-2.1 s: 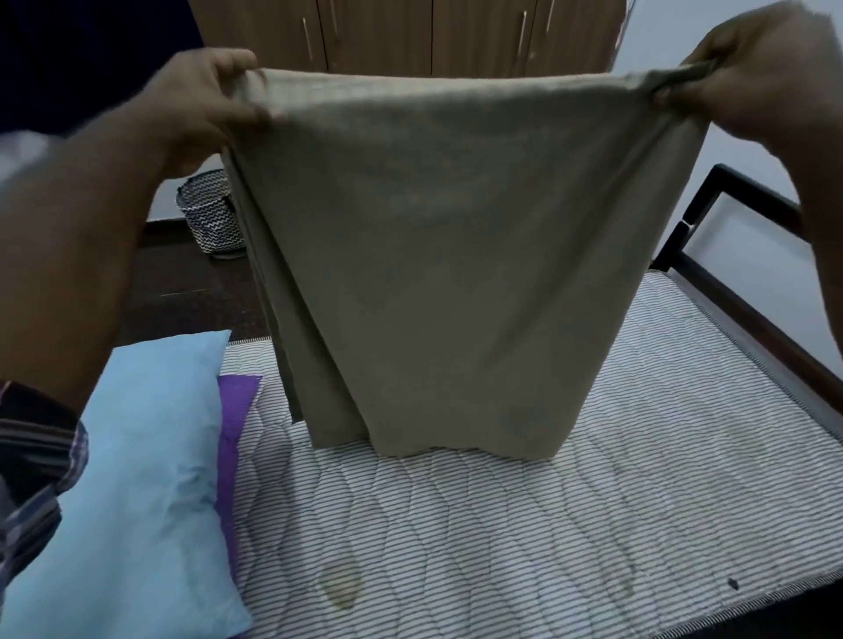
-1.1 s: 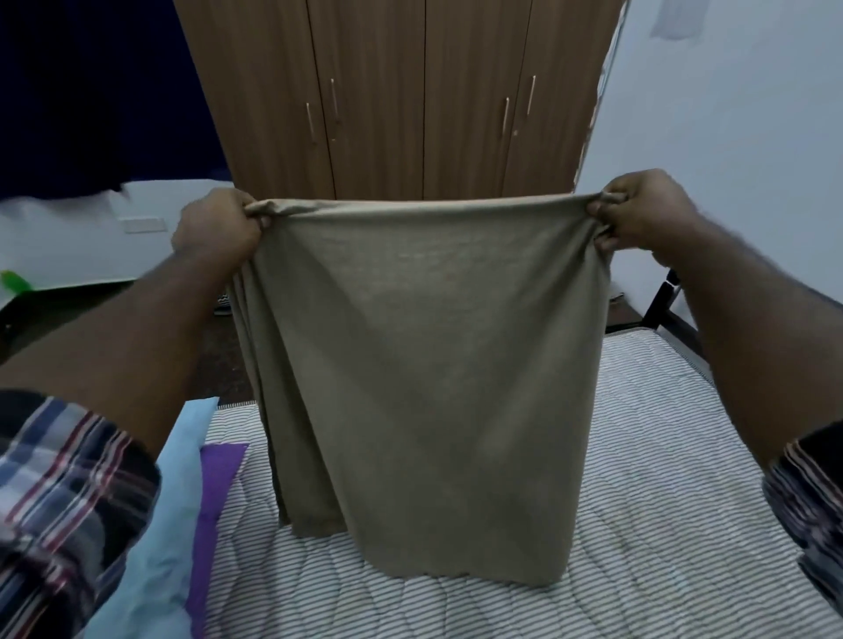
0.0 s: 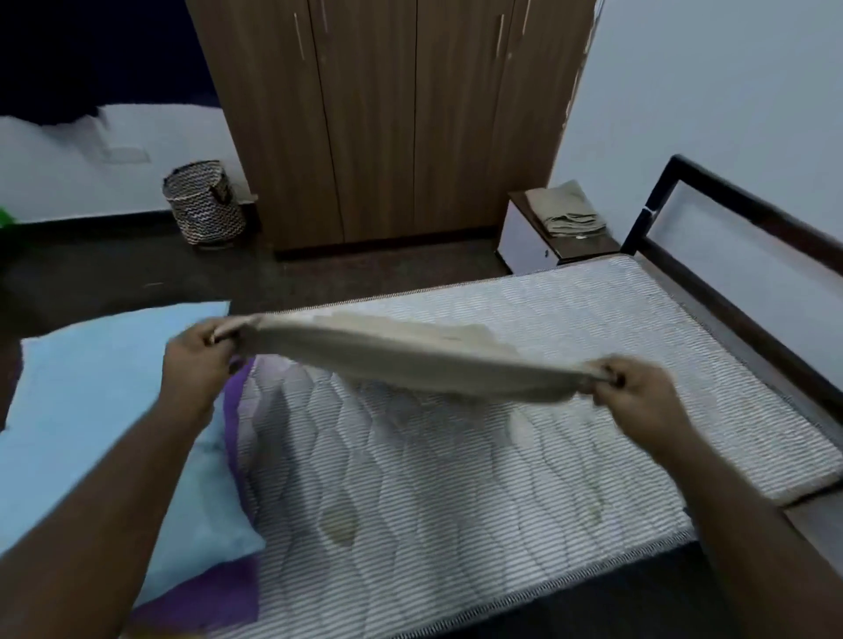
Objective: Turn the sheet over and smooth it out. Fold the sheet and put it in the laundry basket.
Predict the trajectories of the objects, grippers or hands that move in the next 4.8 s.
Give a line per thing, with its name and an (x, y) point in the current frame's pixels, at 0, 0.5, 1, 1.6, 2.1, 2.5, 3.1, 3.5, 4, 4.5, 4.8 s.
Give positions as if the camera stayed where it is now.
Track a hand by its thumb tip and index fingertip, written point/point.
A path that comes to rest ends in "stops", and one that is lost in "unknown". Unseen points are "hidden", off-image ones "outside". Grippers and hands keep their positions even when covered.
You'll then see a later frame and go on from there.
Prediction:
beige striped sheet: (415, 358) (402, 463) (406, 495) (406, 495) (433, 511) (432, 501) (388, 477) (393, 479) (404, 485) (409, 471) (408, 480)
left hand: (234, 346)/(249, 325) (220, 599)/(230, 585) (330, 460)/(325, 439) (459, 385)/(454, 378) (502, 366)/(481, 362) (503, 350)/(496, 342) (483, 426)/(484, 427) (454, 513)/(455, 505) (377, 596)/(381, 576) (302, 626)/(257, 624) outside
right hand: (580, 385)/(578, 384) outside (479, 503)/(481, 491) (491, 409)/(499, 404) (484, 410)/(485, 413) (500, 406)/(496, 401) (503, 468)/(505, 476) (512, 529)/(518, 544) (517, 636)/outside (487, 634)/(502, 608) outside

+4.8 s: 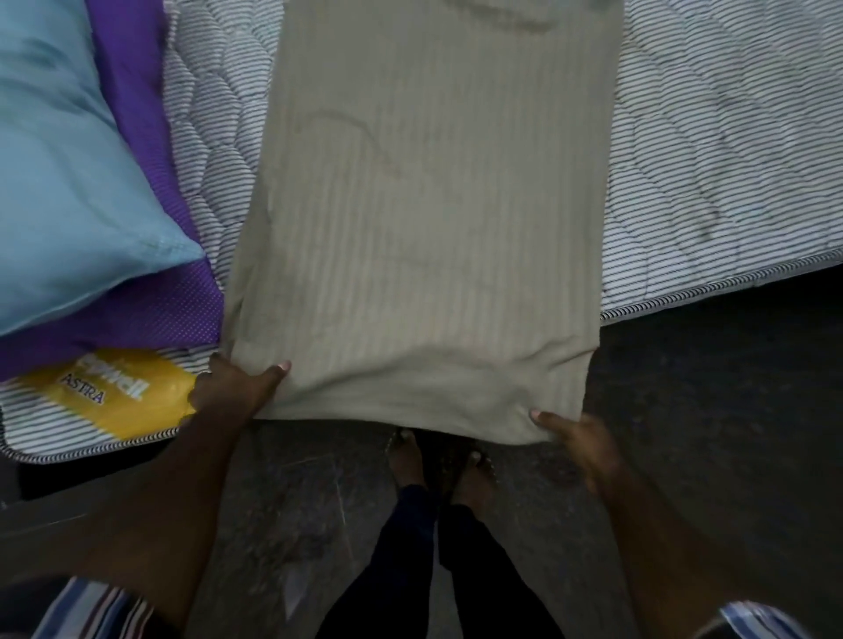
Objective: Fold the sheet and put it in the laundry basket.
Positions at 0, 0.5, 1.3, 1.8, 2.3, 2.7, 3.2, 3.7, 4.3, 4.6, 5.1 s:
beige striped sheet: (428, 211) (430, 209) (452, 79) (450, 153) (466, 145) (460, 127) (376, 76) (378, 116) (270, 151) (82, 104) outside
left hand: (289, 362)/(221, 365) (215, 312)/(216, 314) outside (349, 102)/(327, 90) (315, 124)/(312, 120) (289, 104)/(291, 95) (332, 85)/(349, 94) (291, 98)/(318, 118) (52, 36)/(53, 1) outside unknown
right hand: (529, 414)/(537, 409) (637, 380)/(681, 343) outside (569, 96)/(581, 107) (585, 106)/(593, 109) (566, 95)/(581, 82) (285, 2)/outside (363, 73)/(397, 82) (230, 4)/(235, 94) outside unknown

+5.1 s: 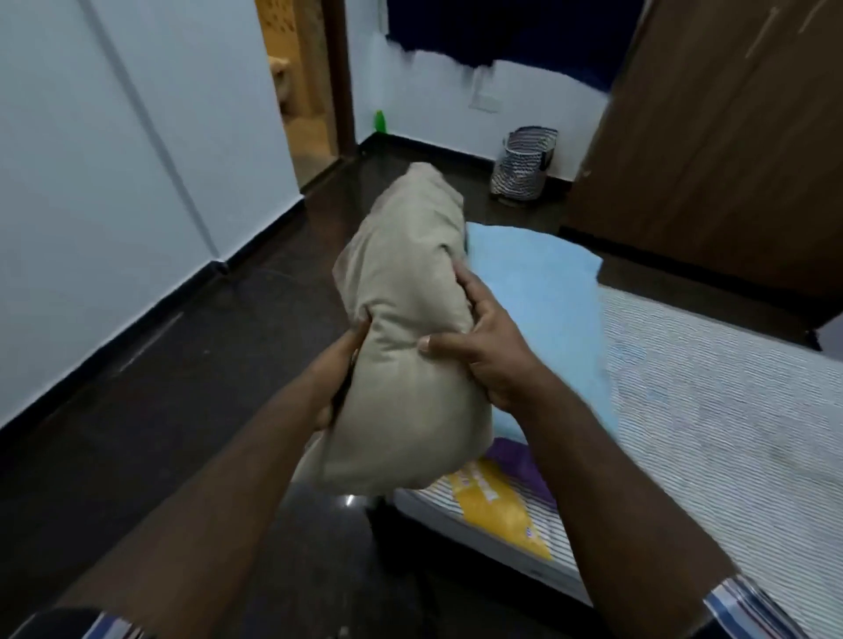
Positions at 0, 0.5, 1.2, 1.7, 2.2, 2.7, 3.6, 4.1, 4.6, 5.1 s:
beige striped sheet: (406, 329) (294, 311) (333, 176) (401, 143) (464, 110) (512, 117) (522, 167) (522, 171) (522, 171) hidden
left hand: (373, 308)/(397, 341) (209, 243)/(258, 263) (315, 109)/(324, 122) (402, 82)/(403, 100) (470, 57)/(471, 74) (520, 63)/(518, 79) (526, 132)/(519, 134) (542, 108)/(543, 109) (639, 120)/(654, 119) (788, 167)/(816, 159)
right hand: (420, 349)/(442, 262) (280, 261)/(300, 238) (305, 129)/(330, 138) (389, 88)/(403, 103) (460, 57)/(474, 73) (512, 71)/(523, 81) (532, 140)/(540, 144) (543, 112)/(555, 114) (637, 125)/(658, 125) (786, 172)/(819, 172)

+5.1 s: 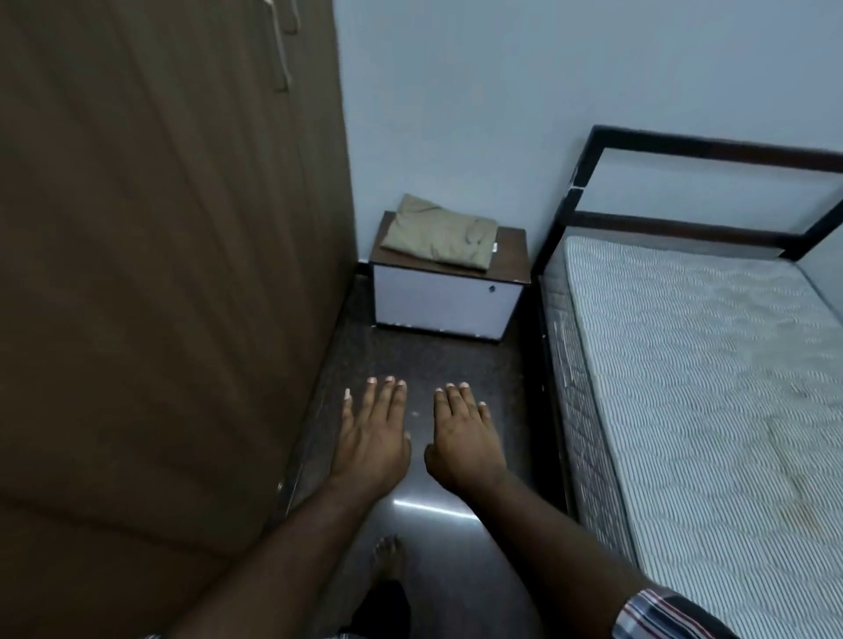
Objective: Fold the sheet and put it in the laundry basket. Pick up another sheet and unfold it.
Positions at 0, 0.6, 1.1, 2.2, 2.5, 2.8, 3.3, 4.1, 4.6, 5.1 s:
beige sheet with white tag: (441, 235) (441, 235) (443, 227) (729, 187) outside outside outside outside outside outside
left hand: (408, 428)/(397, 377) (448, 238)/(439, 222) (453, 231)/(456, 240) (750, 170)/(739, 185) outside outside outside outside outside outside
right hand: (431, 441)/(442, 385) (462, 242)/(473, 239) (465, 237)/(477, 243) (754, 180)/(762, 198) outside outside outside outside outside outside

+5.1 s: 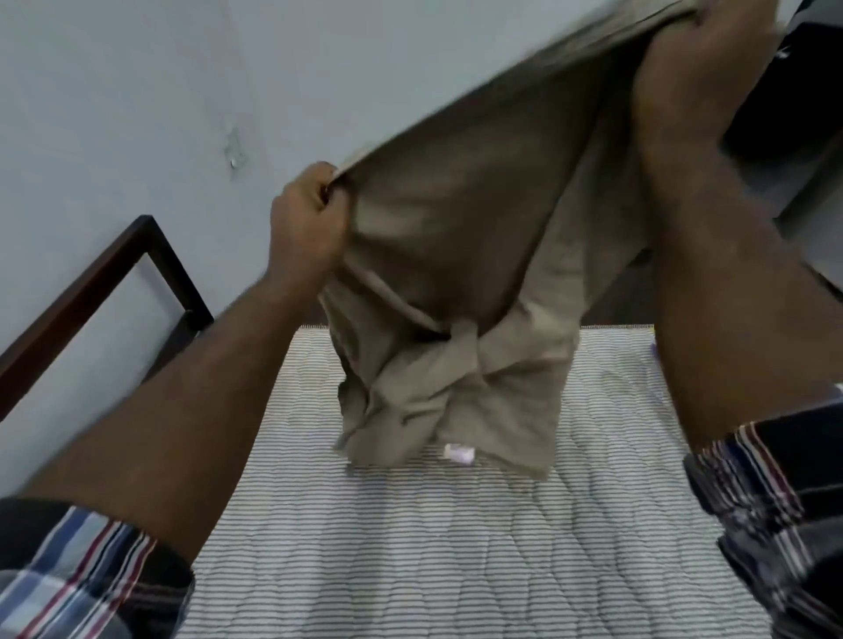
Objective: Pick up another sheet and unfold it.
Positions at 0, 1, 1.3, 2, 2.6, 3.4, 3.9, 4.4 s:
beige sheet with white tag: (474, 270) (409, 423) (402, 416) (403, 415) (412, 411) (421, 390) (413, 407) (436, 336)
left hand: (337, 188)/(332, 214) (422, 289)/(430, 277) (399, 260)/(409, 257) (430, 294)/(422, 246) (288, 245)/(277, 246) (399, 253)/(380, 228) (366, 231)/(368, 232) (285, 227)/(281, 240)
right hand: (689, 28)/(665, 29) (418, 281)/(438, 247) (444, 385)/(446, 361) (413, 242)/(409, 242) (579, 394)/(582, 393) (511, 235)/(505, 241) (511, 428)/(509, 417) (772, 109)/(761, 112)

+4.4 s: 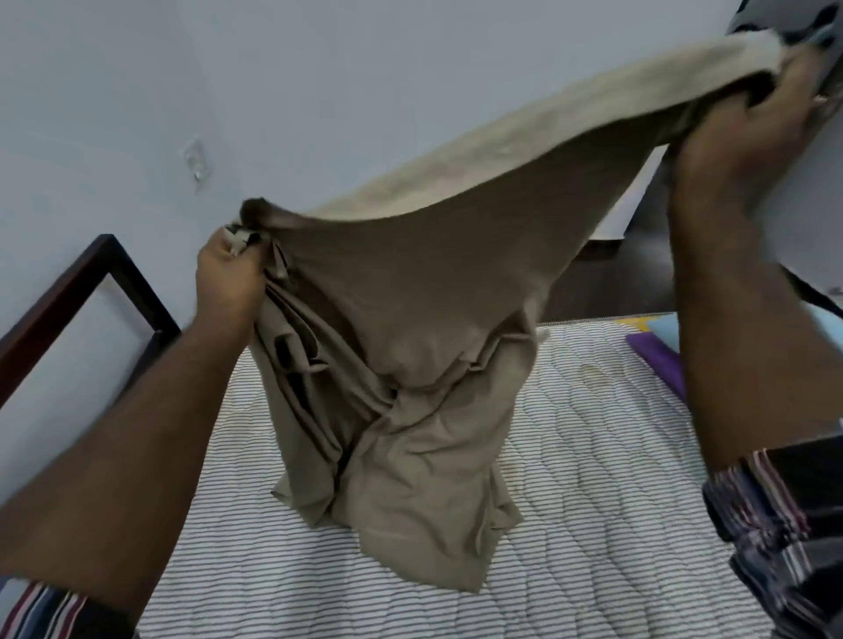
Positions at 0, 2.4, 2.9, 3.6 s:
beige sheet with white tag: (421, 343) (391, 316) (343, 406) (367, 439)
left hand: (260, 241)/(256, 254) (166, 178)/(174, 187) (92, 267)/(115, 255) (361, 287)/(369, 283)
right hand: (727, 109)/(716, 112) (544, 120)/(560, 109) (512, 305)/(508, 311) (429, 418)/(432, 407)

